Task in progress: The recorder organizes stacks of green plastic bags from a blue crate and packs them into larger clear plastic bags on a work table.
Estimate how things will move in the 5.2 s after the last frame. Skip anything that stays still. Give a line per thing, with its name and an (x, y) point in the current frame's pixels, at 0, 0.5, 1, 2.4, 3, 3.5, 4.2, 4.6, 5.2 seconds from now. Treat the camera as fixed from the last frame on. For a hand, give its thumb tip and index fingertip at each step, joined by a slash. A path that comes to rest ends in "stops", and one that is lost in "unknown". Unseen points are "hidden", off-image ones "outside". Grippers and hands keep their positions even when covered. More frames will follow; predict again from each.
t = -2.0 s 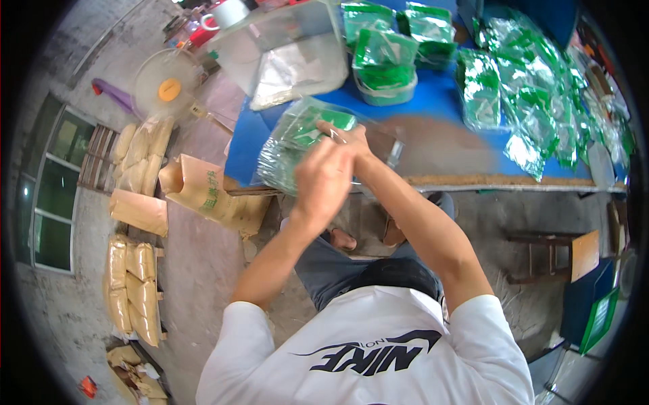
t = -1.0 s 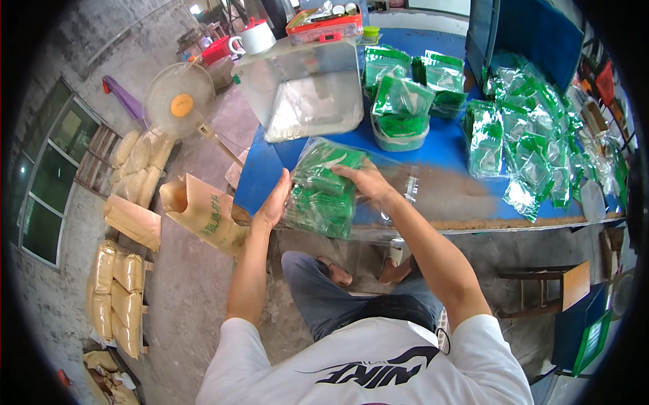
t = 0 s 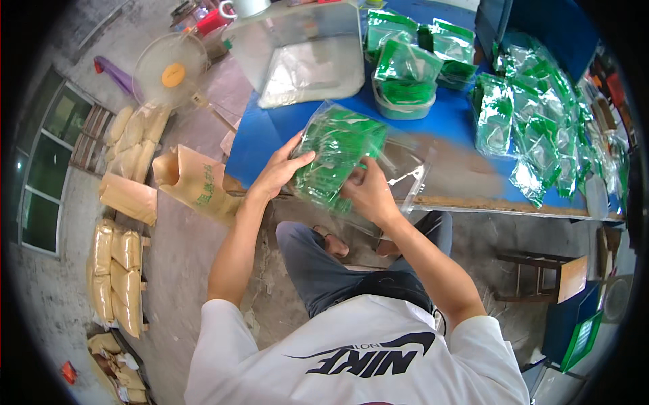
large clear plastic bag: (342, 157) (335, 166) (351, 158) (343, 160) (346, 160) (322, 122) (327, 142) (320, 130) (325, 159)
left hand: (313, 152)/(307, 135) (317, 142)/(313, 121) (338, 142)/(319, 106) (288, 148)/(286, 139) (291, 220)/(298, 211) (232, 116)/(237, 115) (230, 121)/(239, 120) (220, 117)/(228, 115) (231, 163)/(240, 165)
right hand: (349, 186)/(358, 159) (381, 152)/(378, 159) (341, 188)/(342, 190) (472, 239)/(471, 248) (435, 191)/(425, 180) (404, 71)/(407, 70) (398, 89)/(399, 91) (401, 77)/(400, 82) (399, 119)/(398, 131)

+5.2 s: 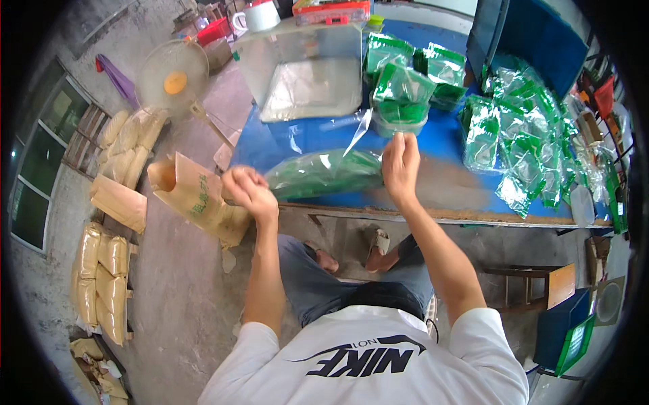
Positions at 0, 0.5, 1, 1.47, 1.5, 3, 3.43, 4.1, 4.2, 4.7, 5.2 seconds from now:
large clear plastic bag: (324, 170) (331, 206) (319, 225) (332, 232) (335, 230) (302, 328) (265, 292) (228, 259) stops
left hand: (234, 170)/(242, 172) (264, 205)/(265, 220) (267, 206)/(260, 206) (298, 242)/(304, 233) (301, 241)/(306, 233) (300, 321)/(300, 335) (257, 294)/(267, 296) (329, 309)/(332, 313) (325, 316)/(327, 320) (271, 268)/(274, 269) (287, 246)/(283, 240)
right hand: (394, 135)/(393, 146) (389, 197)/(391, 215) (361, 190)/(369, 176) (350, 159)/(362, 162) (352, 156)/(365, 157) (402, 205)/(397, 212) (368, 215)/(369, 220) (380, 229)/(379, 231) (388, 232)/(387, 233) (480, 154)/(493, 145) (484, 120)/(487, 116)

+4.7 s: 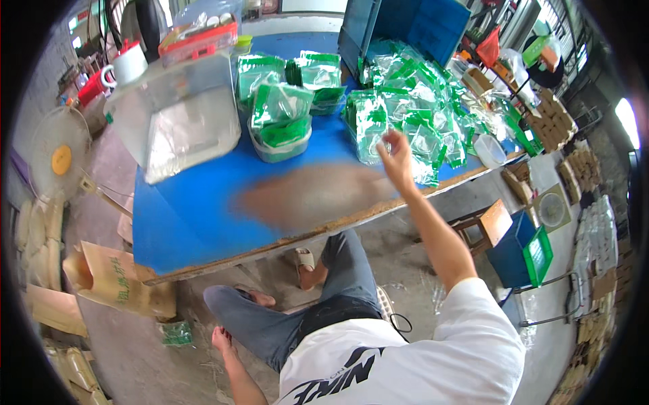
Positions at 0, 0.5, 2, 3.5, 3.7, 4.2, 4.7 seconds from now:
stack of green plastic pouches: (366, 124) (362, 131) (273, 194) (238, 194) (255, 211) (252, 192) (206, 202)
left hand: (217, 329)/(220, 328) (221, 306)/(214, 302) (284, 221)/(259, 184) (263, 225)/(243, 195) (264, 226)/(224, 181) (267, 221)/(246, 191) (215, 227)/(204, 208)
right hand: (371, 147)/(382, 133) (367, 113)/(368, 108) (291, 218)/(289, 173) (270, 227)/(266, 169) (269, 231)/(265, 180) (256, 223)/(264, 178) (250, 199)/(248, 190)

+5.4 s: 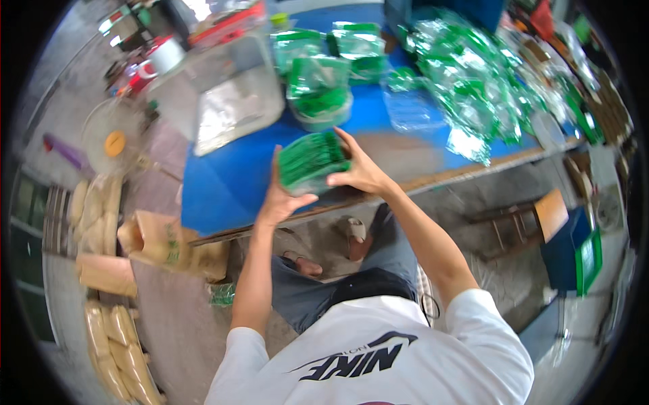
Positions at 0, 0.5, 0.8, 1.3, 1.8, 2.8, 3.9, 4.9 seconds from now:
stack of green plastic pouches: (312, 162) (305, 171) (288, 179) (305, 192) (359, 173) (361, 165) (296, 180) (310, 237)
large clear plastic bag: hidden hidden hidden hidden (226, 118) (252, 166) (275, 176) (329, 215)
left hand: (312, 196)/(279, 150) (309, 199)/(271, 157) (307, 201)/(284, 164) (247, 181)/(254, 163) (244, 126)/(239, 129) (257, 164)/(248, 173) (348, 208)/(339, 210) (387, 183)/(383, 174)
right hand: (326, 185)/(339, 129) (312, 187)/(317, 153) (296, 204)/(272, 138) (285, 202)/(292, 168) (370, 160)/(357, 159) (374, 152)/(358, 152) (295, 171)/(294, 172) (287, 231)/(281, 207)

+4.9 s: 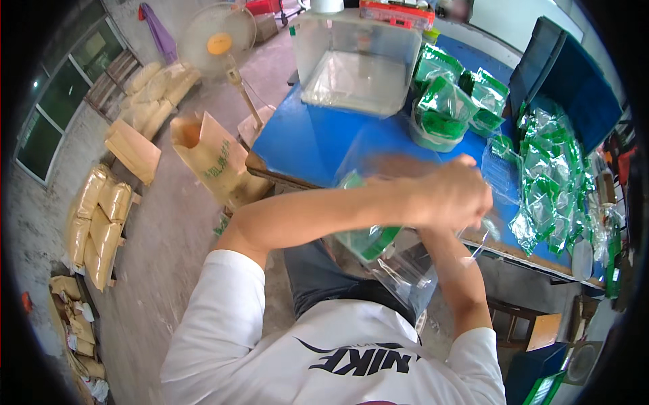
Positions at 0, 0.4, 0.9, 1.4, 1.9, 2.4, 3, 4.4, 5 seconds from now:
stack of green plastic pouches: (365, 231) (387, 195) (367, 182) (362, 177) (367, 157) (331, 145) stops
large clear plastic bag: (401, 223) (407, 207) (384, 195) (368, 200) (370, 183) (331, 167) stops
left hand: (474, 226)/(474, 217) (334, 167)/(343, 164) (326, 163)/(338, 168) (327, 158)/(334, 160) (331, 152)/(329, 145) (368, 185)/(372, 160) (360, 183)/(363, 158) unknown
right hand: (366, 214)/(367, 191) (386, 182)/(375, 181) (421, 179)/(376, 177) (394, 184)/(374, 189) (428, 195)/(421, 192) (445, 103)/(463, 75) (451, 103)/(444, 88) (447, 116)/(435, 85) (455, 105)/(455, 95)

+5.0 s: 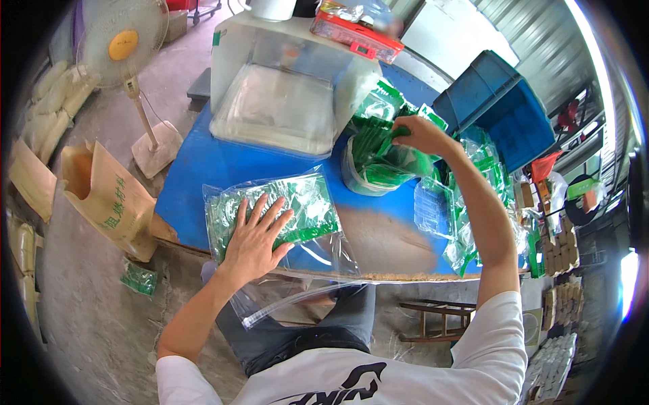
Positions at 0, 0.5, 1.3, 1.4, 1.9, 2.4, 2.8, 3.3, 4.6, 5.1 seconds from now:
stack of green plastic pouches: (272, 215) (272, 215) (272, 215) (272, 215) (272, 215) (272, 215) (272, 215) (272, 215) (265, 209) (254, 228)
large clear plastic bag: (279, 239) (279, 239) (279, 239) (279, 239) (279, 239) (279, 239) (279, 239) (279, 239) (316, 241) (305, 232)
stack of green plastic pouches: (385, 145) (407, 192) (356, 215) (360, 219) (354, 214) (353, 253) (368, 257) (365, 244) (360, 241) (312, 204)
left hand: (289, 244)/(289, 211) (351, 250)/(313, 164) (351, 250)/(345, 198) (354, 253)/(346, 191) (354, 254)/(359, 217) (344, 285)/(349, 254) (357, 267)/(339, 224) (340, 254)/(308, 224) (337, 249)/(339, 237) (361, 248)/(362, 238)
right hand: (395, 144)/(395, 132) (418, 174)/(416, 163) (359, 251)/(380, 214) (360, 252)/(380, 209) (351, 251)/(373, 213) (370, 263)/(332, 281) (377, 270)/(391, 238) (369, 263)/(422, 224) (374, 239)/(363, 231) (325, 222)/(319, 207)

